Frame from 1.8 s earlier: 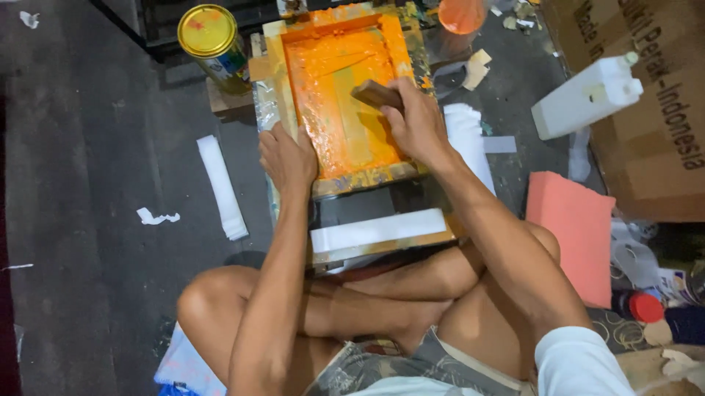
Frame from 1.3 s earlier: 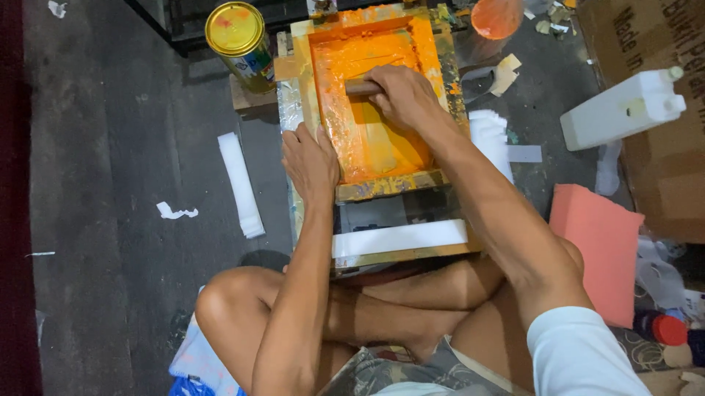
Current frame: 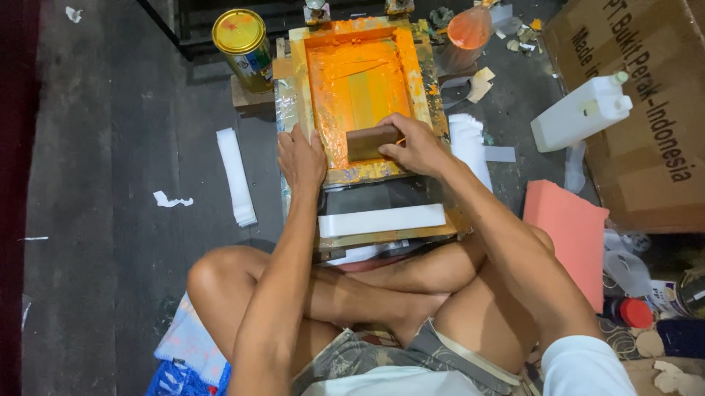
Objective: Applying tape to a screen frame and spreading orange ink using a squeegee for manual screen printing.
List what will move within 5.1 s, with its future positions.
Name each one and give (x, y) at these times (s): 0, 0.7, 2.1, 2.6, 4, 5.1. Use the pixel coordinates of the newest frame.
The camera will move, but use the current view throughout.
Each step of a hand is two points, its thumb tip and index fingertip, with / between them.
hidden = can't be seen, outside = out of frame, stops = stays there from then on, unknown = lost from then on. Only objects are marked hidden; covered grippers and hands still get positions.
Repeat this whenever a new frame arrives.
brown wooden squeegee: (372, 142) (360, 72) (372, 151) (369, 125) (376, 153) (367, 116)
left hand: (314, 131)/(298, 128) (310, 100)/(294, 95) (319, 140)/(302, 138) (316, 126)/(302, 127) (318, 132)/(301, 130) (311, 109)/(299, 111)
right hand: (382, 147)/(378, 128) (371, 78)/(371, 67) (383, 157)/(380, 145) (378, 141)/(372, 118) (383, 160)/(379, 148) (376, 124)/(376, 111)

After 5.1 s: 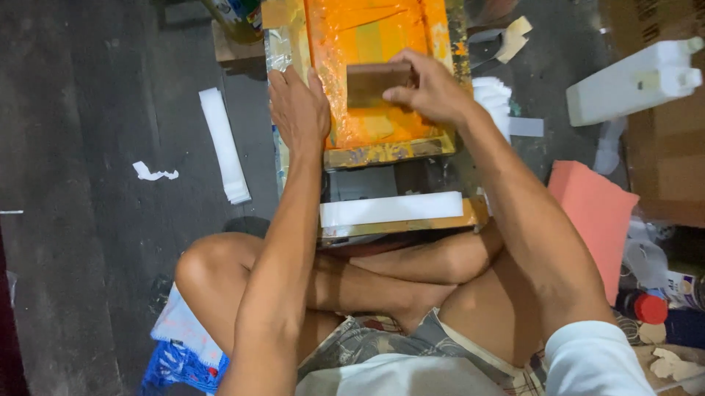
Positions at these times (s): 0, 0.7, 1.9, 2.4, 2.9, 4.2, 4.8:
brown wooden squeegee: (378, 84) (375, 76) (384, 128) (378, 109) (375, 30) (389, 129) (385, 119)
left hand: (309, 72)/(295, 72) (310, 72)/(297, 74) (318, 104)/(296, 96) (311, 73)/(297, 73) (312, 70)/(294, 63) (321, 110)/(295, 90) (318, 84)/(293, 73)
right hand: (389, 95)/(390, 78) (382, 84)/(382, 73) (394, 138)/(398, 118) (388, 118)/(388, 103) (384, 39)/(385, 20) (398, 142)/(402, 124) (396, 133)/(396, 107)

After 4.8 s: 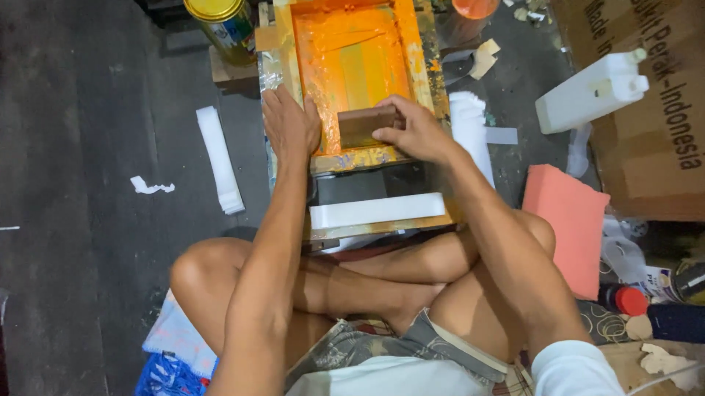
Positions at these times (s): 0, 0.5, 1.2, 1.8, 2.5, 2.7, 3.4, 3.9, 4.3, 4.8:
brown wooden squeegee: (367, 125) (354, 51) (364, 126) (369, 133) (369, 135) (370, 135) (351, 52) (366, 129) (369, 136) (370, 135)
left hand: (306, 98)/(283, 89) (309, 97)/(285, 86) (305, 104)/(281, 84) (308, 110)/(284, 95) (308, 110)/(284, 95) (306, 110)/(284, 96) (304, 88)/(287, 86) (305, 95)/(284, 88) (308, 111)/(288, 106) (307, 113)/(288, 108)
right hand: (378, 138)/(377, 115) (360, 58)/(365, 40) (378, 134)/(374, 121) (383, 144)/(382, 129) (385, 146)/(384, 126) (382, 147)/(379, 117) (363, 64)/(363, 47) (382, 136)/(376, 115) (386, 143)/(381, 120) (386, 141)/(379, 127)

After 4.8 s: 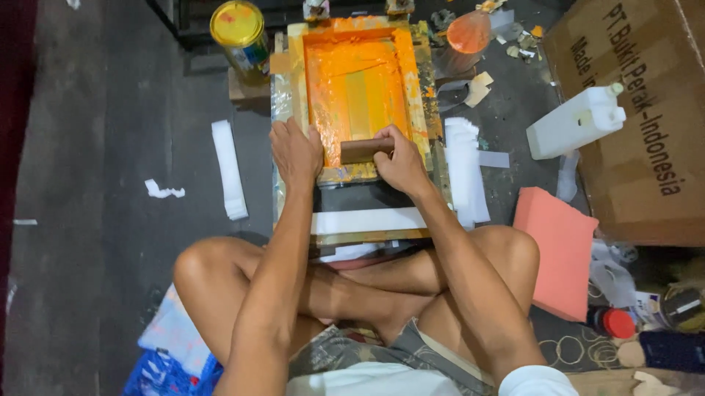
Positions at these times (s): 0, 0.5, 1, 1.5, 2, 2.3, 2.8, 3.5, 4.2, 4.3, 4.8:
brown wooden squeegee: (367, 150) (366, 146) (359, 86) (360, 105) (367, 152) (368, 148) (368, 148) (358, 92) (359, 120) (362, 135) (369, 155)
left hand: (311, 128)/(294, 123) (312, 122)/(292, 114) (308, 109)/(295, 105) (309, 109)/(297, 104) (312, 128)/(296, 125) (312, 134)/(295, 131) (310, 132)/(294, 127) (305, 92)/(295, 96) (307, 95)/(293, 88) (305, 97)/(293, 94) (309, 129)/(294, 126)
right hand: (381, 156)/(375, 143) (382, 155)/(374, 145) (375, 98)/(373, 91) (373, 118)/(366, 107) (383, 158)/(374, 148) (384, 154)/(379, 146) (377, 160)/(377, 144) (366, 105)/(366, 92) (372, 129)/(367, 123) (375, 146)/(370, 132) (375, 162)/(376, 152)

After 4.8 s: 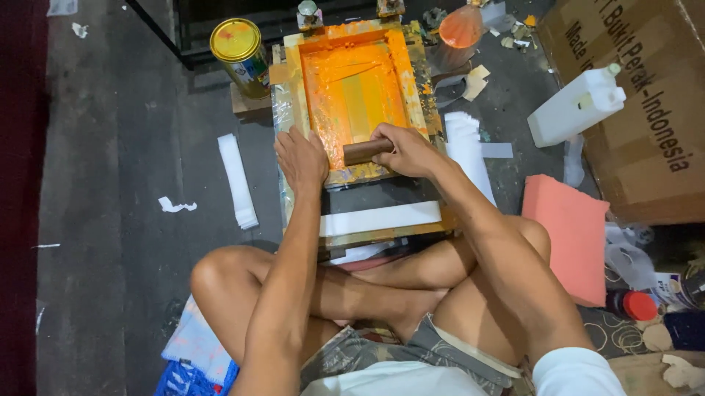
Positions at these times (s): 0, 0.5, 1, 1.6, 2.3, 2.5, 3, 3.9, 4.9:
brown wooden squeegee: (368, 151) (378, 135) (414, 120) stops
wooden screen frame with orange ink: (356, 103) (356, 103) (356, 103) (351, 103) (352, 54) (348, 53) (352, 77) (357, 104) (357, 104)
translucent white strip: hidden hidden hidden hidden (358, 147) (357, 146) (374, 185) (207, 145) (233, 173)
left hand: (310, 132)/(296, 131) (314, 138)/(297, 136) (311, 141)/(297, 137) (331, 193)/(301, 152) (283, 97)/(258, 73) (280, 94)/(255, 69) (304, 141)/(283, 118) (209, 156)/(214, 156) (230, 192)/(227, 204)
right hand: (375, 158)/(376, 148) (382, 147)/(381, 130) (416, 129)/(433, 109) (420, 143)/(436, 114) (371, 199)/(368, 174) (368, 197)/(367, 186) (401, 168)/(397, 158) (233, 187)/(238, 154) (256, 196)/(252, 197)

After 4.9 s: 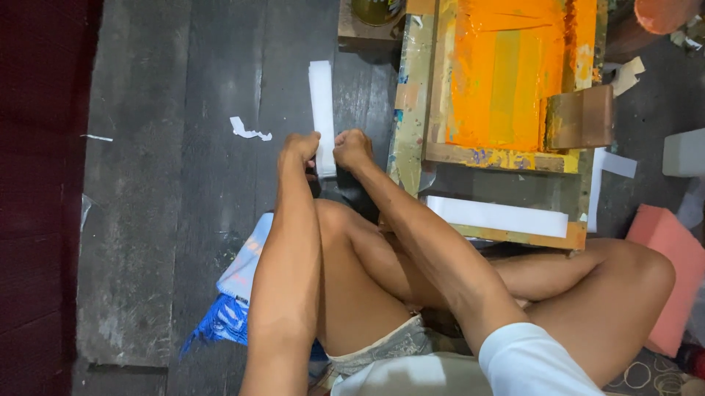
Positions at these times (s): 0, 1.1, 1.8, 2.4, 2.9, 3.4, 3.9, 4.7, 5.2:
translucent white strip: hidden hidden (511, 226) (510, 225) (523, 228) (556, 213) (532, 208) stops
left hand: (317, 137)/(306, 148) (486, 234)/(482, 209) (492, 235)/(488, 212) (485, 230)/(475, 221) (490, 218)/(489, 221) (498, 206)/(500, 203) (476, 202)/(477, 198) (520, 202)/(532, 200) (483, 188)/(477, 228)
right hand: (340, 148)/(334, 147) (530, 229)/(540, 212) (535, 231)/(538, 221) (543, 226)/(543, 226) (565, 227)/(564, 223) (626, 223)/(617, 194) (592, 209)/(574, 194) (600, 216)/(583, 202) (602, 211)/(587, 201)

